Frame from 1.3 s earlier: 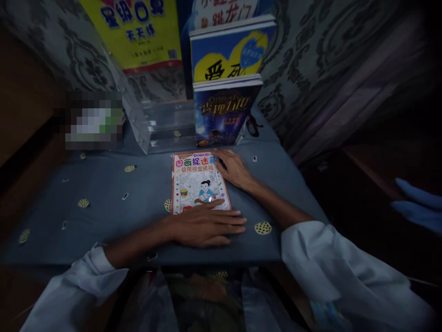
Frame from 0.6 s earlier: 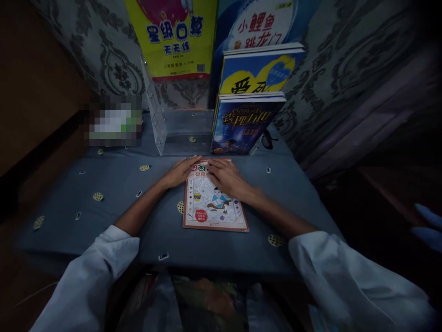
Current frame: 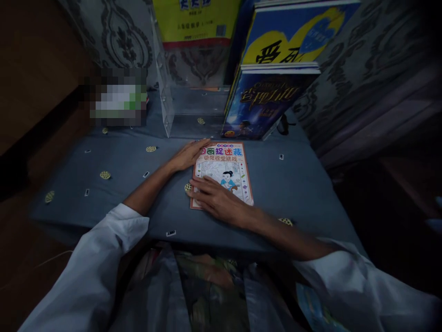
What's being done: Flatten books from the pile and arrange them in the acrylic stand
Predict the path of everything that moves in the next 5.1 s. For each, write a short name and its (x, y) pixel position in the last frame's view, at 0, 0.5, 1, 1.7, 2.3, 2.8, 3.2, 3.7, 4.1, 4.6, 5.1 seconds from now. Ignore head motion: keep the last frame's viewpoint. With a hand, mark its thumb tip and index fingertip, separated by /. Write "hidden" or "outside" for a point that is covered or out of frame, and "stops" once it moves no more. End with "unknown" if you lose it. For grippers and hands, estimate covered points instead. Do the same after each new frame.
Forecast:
left hand: (204, 150)/(212, 141) (206, 152)/(213, 142) (208, 152)/(215, 145) (222, 154)/(228, 146) (241, 159)/(248, 152) (247, 191)/(256, 186) (220, 156)/(224, 147) (198, 191)/(204, 176) (196, 221)/(205, 205) (198, 215)/(205, 206) (201, 206)/(205, 200)
right hand: (197, 201)/(184, 195) (192, 231)/(182, 208) (233, 235)/(232, 206) (242, 231)/(239, 206) (240, 231)/(236, 207) (240, 231)/(237, 206) (242, 230)/(239, 207) (241, 230)/(238, 206) (235, 221)/(223, 204) (204, 174)/(200, 158) (231, 179)/(232, 161)

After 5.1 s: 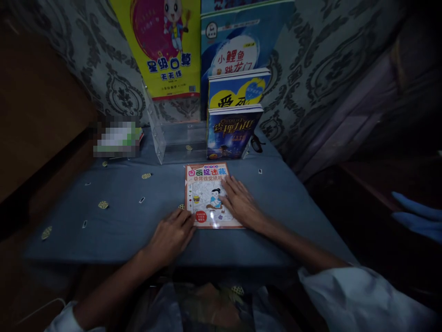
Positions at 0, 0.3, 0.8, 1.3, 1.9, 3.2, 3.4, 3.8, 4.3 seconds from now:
orange-bordered picture puzzle book: (211, 195) (211, 195) (211, 195) (209, 193) (212, 188) (199, 179) (200, 180) (199, 181) (195, 180)
left hand: (193, 225)/(197, 219) (196, 207)/(197, 194) (193, 184)/(191, 170) (193, 182)/(193, 176) (190, 179)/(191, 169) (173, 176)/(178, 168) (180, 182)/(179, 172) (175, 188)/(177, 178) (168, 188)/(171, 171)
right hand: (219, 196)/(219, 180) (220, 213)/(218, 191) (217, 223)/(218, 192) (217, 223)/(219, 190) (227, 194)/(230, 179) (222, 179)/(214, 176) (224, 185)/(216, 180) (224, 184)/(216, 178) (217, 181)/(213, 181)

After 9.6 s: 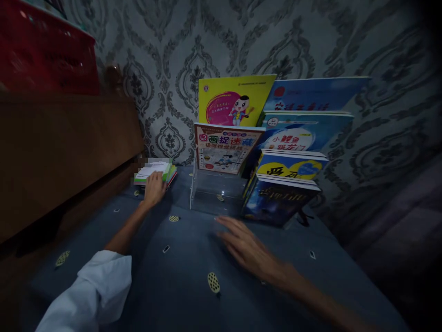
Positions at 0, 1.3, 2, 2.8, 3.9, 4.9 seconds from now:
thin white booklet: (152, 172) (155, 192) (221, 270) (218, 264) stops
left hand: (166, 182)/(164, 173) (158, 209)/(161, 208) outside/(244, 306) (205, 241)/(209, 230) (199, 239)/(202, 234) (206, 243)/(214, 234)
right hand: (227, 236)/(215, 231) (215, 257)/(205, 254) (232, 253)/(223, 246) (215, 246)/(212, 230) (232, 255)/(225, 242) (231, 251)/(226, 238)

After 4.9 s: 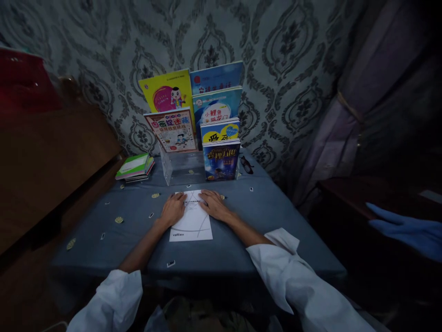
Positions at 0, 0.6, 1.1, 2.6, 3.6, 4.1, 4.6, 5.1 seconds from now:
left hand: (182, 203)/(188, 196) (181, 200)/(186, 194) (175, 207)/(182, 201) (182, 210)/(186, 204) (199, 195)/(210, 189) (200, 199)/(212, 197) (201, 233)/(217, 234) (190, 205)/(198, 199)
right hand: (200, 202)/(197, 196) (201, 202)/(198, 196) (201, 203)/(197, 196) (204, 200)/(200, 195) (211, 195)/(205, 181) (210, 193)/(203, 185) (207, 195)/(203, 186) (206, 196)/(202, 189)

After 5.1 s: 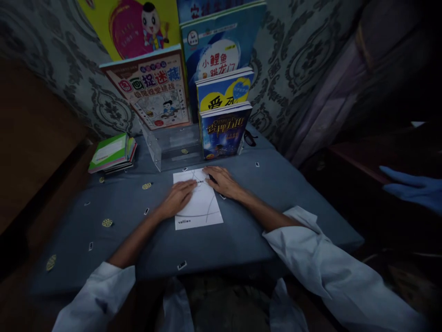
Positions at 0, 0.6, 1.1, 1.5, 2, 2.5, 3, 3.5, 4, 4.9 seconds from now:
left hand: (190, 194)/(198, 185) (178, 182)/(181, 176) (177, 183)/(180, 176) (195, 195)/(195, 180) (195, 201)/(195, 184) (192, 200)/(187, 184) (184, 203)/(183, 188) (186, 238)/(189, 211) (220, 254)/(224, 219) (189, 184)/(179, 172)
right hand: (207, 180)/(200, 172) (188, 190)/(181, 183) (200, 184)/(199, 174) (200, 184)/(199, 174) (200, 184)/(196, 176) (195, 194)/(189, 185) (195, 194)/(193, 181) (195, 194)/(193, 181) (197, 189)/(194, 182) (195, 203)/(192, 184)

